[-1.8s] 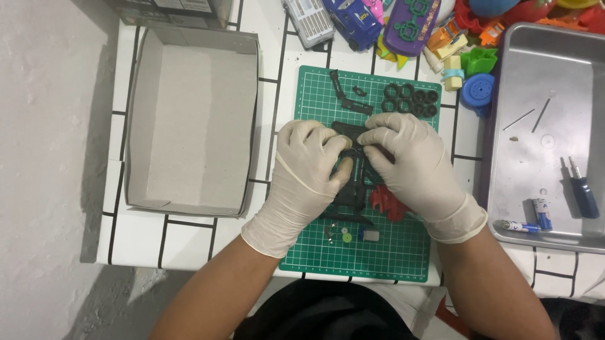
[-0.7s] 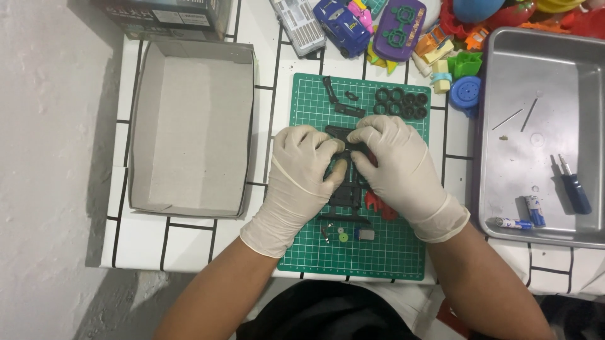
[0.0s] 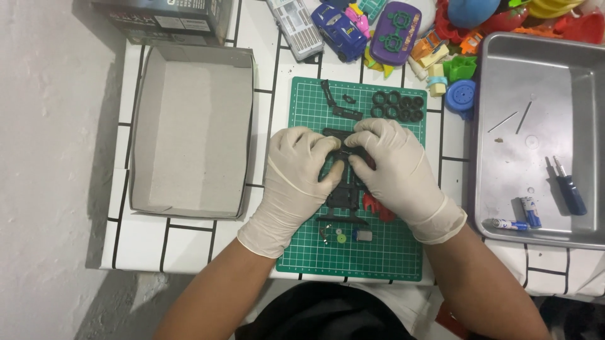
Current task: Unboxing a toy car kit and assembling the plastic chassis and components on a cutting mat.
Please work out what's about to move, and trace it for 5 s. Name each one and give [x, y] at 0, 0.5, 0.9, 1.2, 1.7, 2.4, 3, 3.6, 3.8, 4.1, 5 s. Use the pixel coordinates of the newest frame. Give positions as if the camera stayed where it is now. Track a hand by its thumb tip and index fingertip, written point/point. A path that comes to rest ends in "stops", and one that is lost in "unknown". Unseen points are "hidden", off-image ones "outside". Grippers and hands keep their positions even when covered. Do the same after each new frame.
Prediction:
small black plastic cover piece: [346, 113] [346, 113] [346, 113] [351, 110] [362, 125] [349, 140] stops
left hand: [340, 160]/[337, 147] [329, 134]/[328, 128] [345, 113]/[341, 110] [343, 106]/[340, 107] [362, 128]/[360, 116] [336, 146]/[342, 133] [336, 151]/[338, 141] [337, 147]/[338, 136] [339, 147]/[339, 137] [336, 145]/[335, 135] [341, 149]/[333, 146]
right hand: [355, 156]/[352, 147] [390, 127]/[380, 110] [392, 122]/[385, 107] [389, 124]/[380, 108] [374, 127]/[372, 114] [364, 150]/[360, 137] stops

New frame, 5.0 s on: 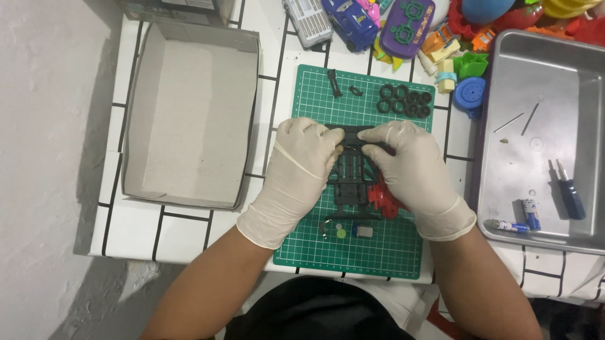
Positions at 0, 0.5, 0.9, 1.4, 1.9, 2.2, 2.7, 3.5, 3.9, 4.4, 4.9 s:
black toy car chassis: [351, 173] [356, 153] [352, 148] [359, 146] [361, 151] [359, 152] [353, 152] [356, 154] [352, 158] [349, 163] [348, 166]
small black plastic cover piece: [351, 138] [360, 121] [357, 119] [363, 131] [364, 141] [363, 140] hidden hidden hidden hidden hidden
left hand: [346, 143]/[338, 139] [347, 129]/[350, 120] [341, 127]/[338, 117] [356, 140]/[341, 128] [359, 142]/[348, 122] [354, 140]/[349, 121] [346, 137]/[343, 121] [350, 137]/[344, 126] [351, 130]/[341, 122] [355, 130]/[346, 122] [358, 133]/[346, 125]
right hand: [365, 145]/[362, 134] [372, 132]/[370, 117] [372, 130]/[378, 116] [375, 132]/[392, 122] [372, 138]/[393, 135] [373, 142]/[393, 138] [366, 144]/[373, 133] [367, 144]/[370, 136] [372, 135]/[392, 85] [359, 146]/[370, 97] [361, 142]/[363, 107]

